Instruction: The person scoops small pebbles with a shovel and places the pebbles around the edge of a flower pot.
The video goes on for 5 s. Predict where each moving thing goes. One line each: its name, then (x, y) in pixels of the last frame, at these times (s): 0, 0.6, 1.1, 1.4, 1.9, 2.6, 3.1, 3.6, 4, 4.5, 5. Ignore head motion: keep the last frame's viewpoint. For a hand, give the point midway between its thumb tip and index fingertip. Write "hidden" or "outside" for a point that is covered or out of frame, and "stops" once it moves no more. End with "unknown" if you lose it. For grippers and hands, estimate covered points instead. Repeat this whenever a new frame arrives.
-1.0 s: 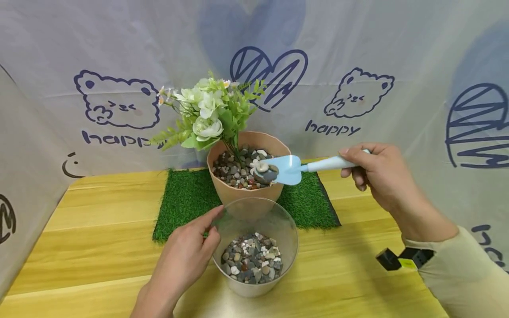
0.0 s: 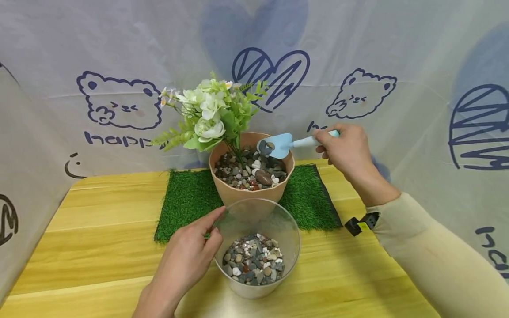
small light blue shovel: (288, 145) (290, 137) (290, 152) (274, 207) (253, 231) (251, 238) (248, 243) (250, 252) (251, 253) (256, 256) (262, 259)
right hand: (310, 137) (309, 134) (318, 143) (301, 185) (265, 223) (263, 231) (260, 231) (262, 237) (263, 238) (266, 241) (275, 240)

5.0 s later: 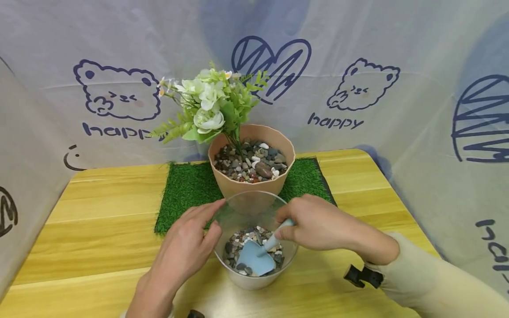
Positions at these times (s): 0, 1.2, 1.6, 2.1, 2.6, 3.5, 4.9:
small light blue shovel: (262, 252) (262, 246) (265, 245) (267, 236) (285, 198) (298, 140) (307, 140)
right hand: (275, 232) (284, 221) (292, 219) (298, 210) (323, 180) (321, 132) (333, 132)

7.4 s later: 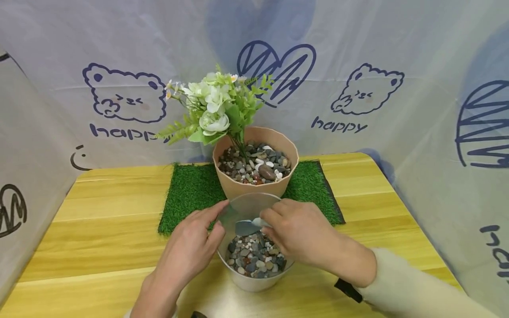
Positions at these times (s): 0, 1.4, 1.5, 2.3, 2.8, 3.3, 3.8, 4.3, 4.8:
small light blue shovel: (251, 225) (273, 246) (275, 248) (264, 257) (262, 255) (257, 255) (266, 249) (262, 256) (263, 256)
right hand: (261, 223) (279, 228) (278, 227) (270, 233) (270, 230) (266, 235) (274, 234) stops

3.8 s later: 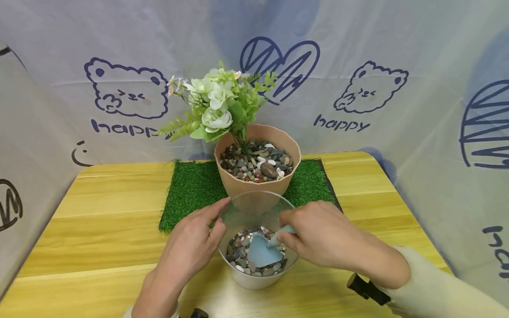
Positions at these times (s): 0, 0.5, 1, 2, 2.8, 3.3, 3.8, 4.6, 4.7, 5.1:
small light blue shovel: (268, 247) (263, 254) (265, 255) (264, 242) (270, 237) (290, 215) (310, 154) (312, 138) stops
right hand: (276, 232) (272, 233) (273, 232) (289, 216) (305, 211) (328, 192) (344, 144) (338, 130) (337, 130) (332, 132)

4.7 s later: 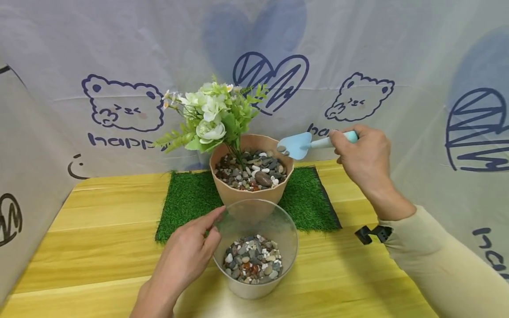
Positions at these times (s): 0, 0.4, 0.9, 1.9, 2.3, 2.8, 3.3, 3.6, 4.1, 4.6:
small light blue shovel: (304, 146) (304, 144) (302, 149) (267, 237) (262, 239) (263, 246) (258, 258) (259, 258) (261, 257) (264, 241)
right hand: (327, 137) (322, 140) (324, 145) (277, 226) (274, 231) (270, 232) (266, 236) (267, 241) (273, 228) (291, 210)

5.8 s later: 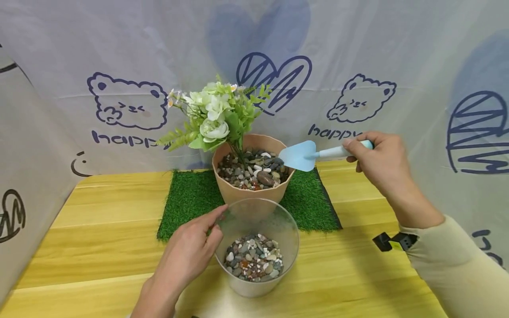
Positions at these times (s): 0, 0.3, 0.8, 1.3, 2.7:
right hand: (340, 145) (342, 145) (338, 151) (342, 157) unknown

